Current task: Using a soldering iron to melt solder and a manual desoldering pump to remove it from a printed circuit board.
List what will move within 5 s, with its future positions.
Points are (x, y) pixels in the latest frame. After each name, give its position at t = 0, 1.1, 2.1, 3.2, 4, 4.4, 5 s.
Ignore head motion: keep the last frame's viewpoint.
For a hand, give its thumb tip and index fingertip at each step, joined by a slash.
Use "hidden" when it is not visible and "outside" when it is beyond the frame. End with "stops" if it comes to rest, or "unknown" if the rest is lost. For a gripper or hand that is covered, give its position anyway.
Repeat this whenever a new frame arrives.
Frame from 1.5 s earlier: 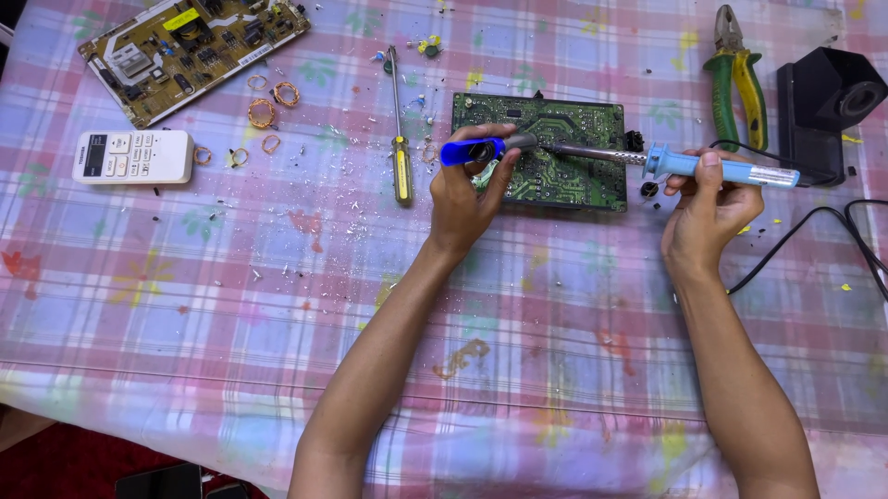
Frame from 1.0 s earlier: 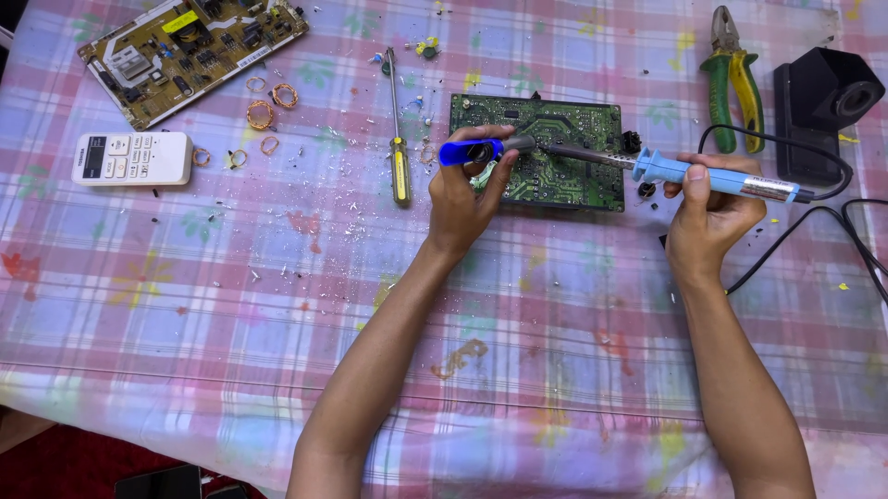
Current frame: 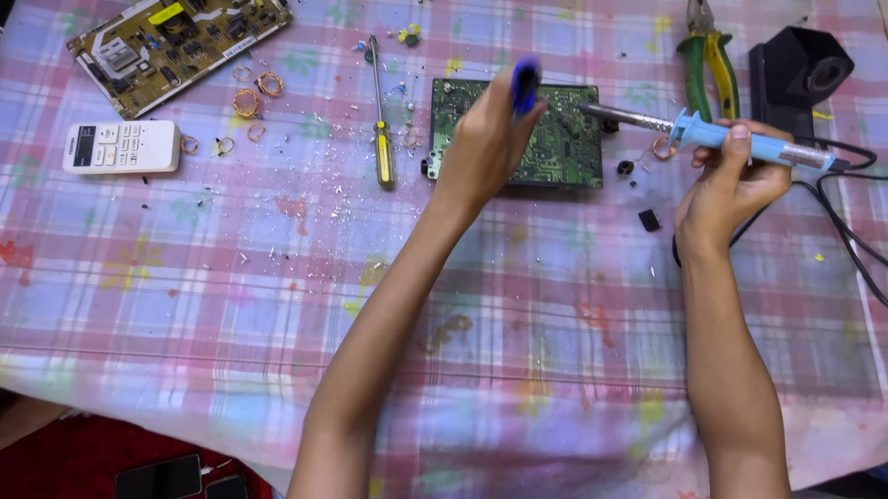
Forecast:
light blue soldering iron: (708, 134) (734, 144) (735, 149) (675, 160) (664, 146) (612, 84) (595, 76)
blue and silver desoldering pump: (524, 89) (387, 118) (344, 118) (350, 125) (362, 124) (364, 128) (311, 124)
left hand: (541, 109)/(523, 73) (408, 120)/(390, 104) (363, 111)/(335, 97) (372, 116)/(345, 103) (383, 121)/(355, 105) (386, 125)/(357, 109) (333, 122)/(323, 107)
right hand: (743, 127)/(742, 133) (770, 139)/(768, 141) (787, 138)/(775, 148) (706, 140)/(703, 155) (687, 117)/(690, 129) (615, 45)/(627, 65) (585, 54)/(610, 55)

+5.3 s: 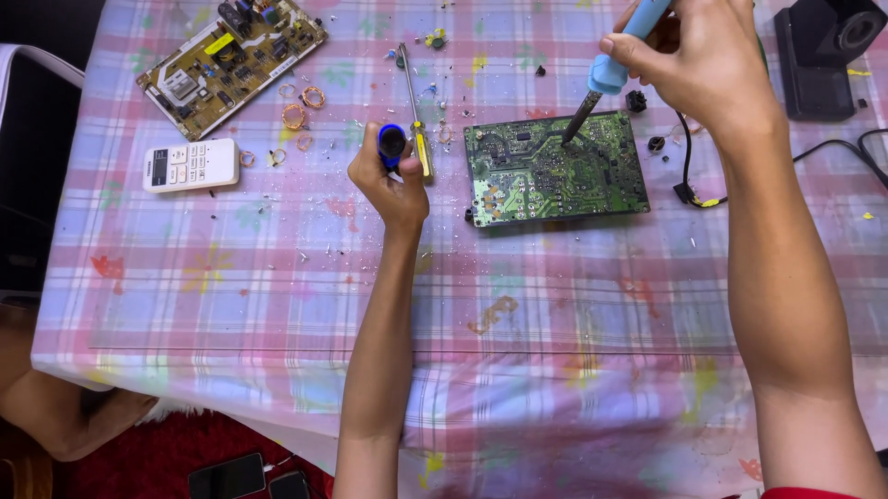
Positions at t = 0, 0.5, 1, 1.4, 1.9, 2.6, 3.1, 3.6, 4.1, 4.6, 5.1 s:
light blue soldering iron: (619, 60) (615, 64) (626, 59) (658, 72) (665, 78) (626, 68) (648, 59) (707, 97) (762, 105) (719, 117) (704, 117)
blue and silver desoldering pump: (393, 147) (395, 149) (378, 143) (465, 125) (497, 140) (496, 138) (495, 138) (502, 139) (554, 98) (466, 127) (465, 125)
left hand: (407, 163)/(401, 162) (396, 156)/(370, 149) (400, 138)/(366, 115) (485, 132)/(452, 99) (511, 149)/(486, 126) (511, 148)/(483, 121) (510, 148)/(484, 124) (518, 149)/(492, 125) (572, 123)/(562, 88) (485, 131)/(460, 113) (485, 131)/(459, 115)
right hand: (608, 41)/(620, 45) (605, 43)/(613, 50) (619, 37)/(635, 39) (645, 65)/(656, 64) (652, 70)/(665, 74) (622, 53)/(629, 54) (650, 37)/(652, 49) (708, 79)/(714, 83) (789, 88)/(793, 97) (744, 94)/(742, 104) (729, 95)/(729, 104)

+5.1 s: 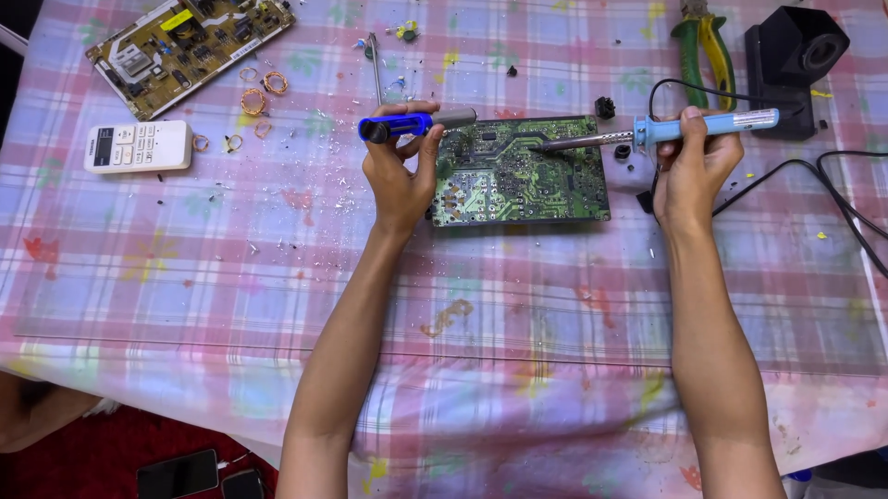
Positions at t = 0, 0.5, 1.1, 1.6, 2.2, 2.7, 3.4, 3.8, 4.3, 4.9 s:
right hand: (691, 109)/(690, 119) (691, 111)/(689, 118) (701, 112)/(701, 120) (700, 111)/(696, 118) (700, 111)/(699, 117) (697, 110)/(696, 117) (709, 110)/(704, 122) (707, 110)/(703, 125) (709, 110)/(710, 122) (679, 104)/(683, 114)

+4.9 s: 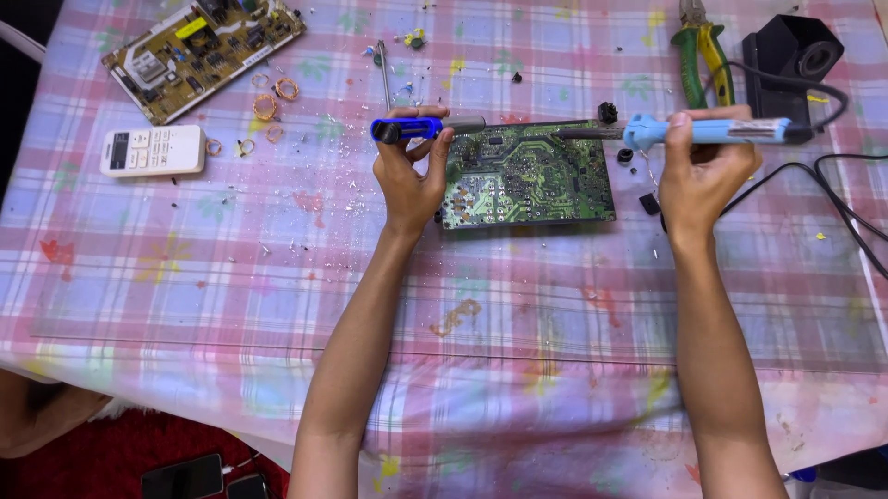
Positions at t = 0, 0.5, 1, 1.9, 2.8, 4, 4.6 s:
light blue soldering iron: (669, 132) (628, 71) (678, 96) (769, 142) (735, 150) (701, 137) (697, 141)
blue and silver desoldering pump: (427, 128) (423, 125) (433, 130) (416, 129) (407, 121) stops
left hand: (448, 133)/(420, 114) (445, 131)/(415, 113) (453, 136)/(420, 113) (433, 123)/(412, 103) (421, 111)/(397, 103) (419, 112)/(388, 107) (422, 114)/(391, 108)
right hand: (683, 109)/(687, 119) (636, 39)/(644, 55) unknown

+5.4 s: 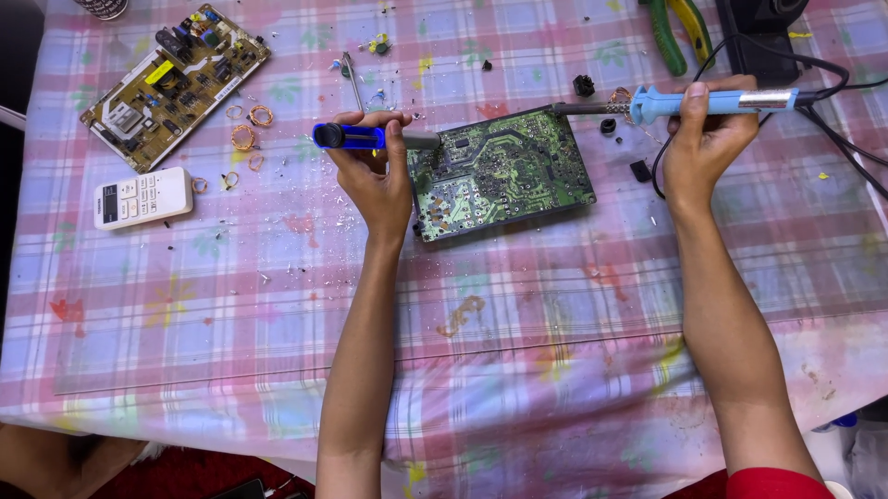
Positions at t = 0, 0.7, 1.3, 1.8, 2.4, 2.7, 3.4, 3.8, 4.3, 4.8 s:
blue and silver desoldering pump: (376, 139) (364, 161) (372, 168) (375, 168) (365, 172) (364, 171) (398, 155) (393, 189) (382, 193) (329, 150)
left hand: (390, 125)/(362, 119) (295, 142)/(350, 157) (298, 146)/(363, 155) (329, 143)/(361, 146) (326, 151)/(330, 152) (322, 154)/(338, 148) (380, 153)/(402, 132) (377, 186)/(389, 166) (354, 190)/(355, 185) (343, 130)/(322, 135)

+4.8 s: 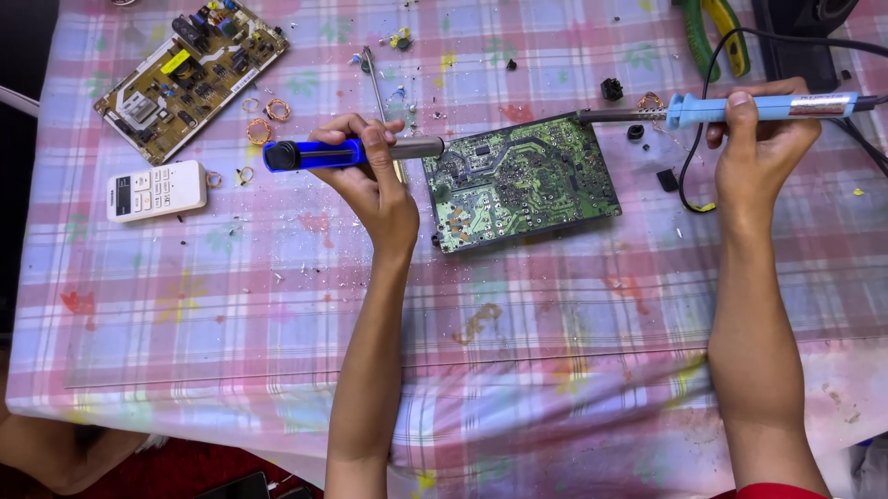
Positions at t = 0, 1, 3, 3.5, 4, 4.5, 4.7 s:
light blue soldering iron: (709, 109) (703, 114) hidden hidden hidden (864, 28) (864, 28)
blue and silver desoldering pump: (355, 152) (386, 142) (417, 126) (418, 122) (415, 124) (433, 127) (458, 119)
left hand: (371, 132)/(348, 136) (405, 128)/(388, 124) (445, 136)/(435, 122) (447, 134)/(437, 124) (444, 135)/(434, 121) (457, 144)/(449, 126) (476, 159)/(457, 130)
right hand: (737, 86)/(748, 100) (733, 89)/(742, 105) (854, 77)/(844, 76) (800, 63)/(806, 70) (606, 95)/(604, 70) (555, 90)/(548, 66) (431, 132)/(420, 116)

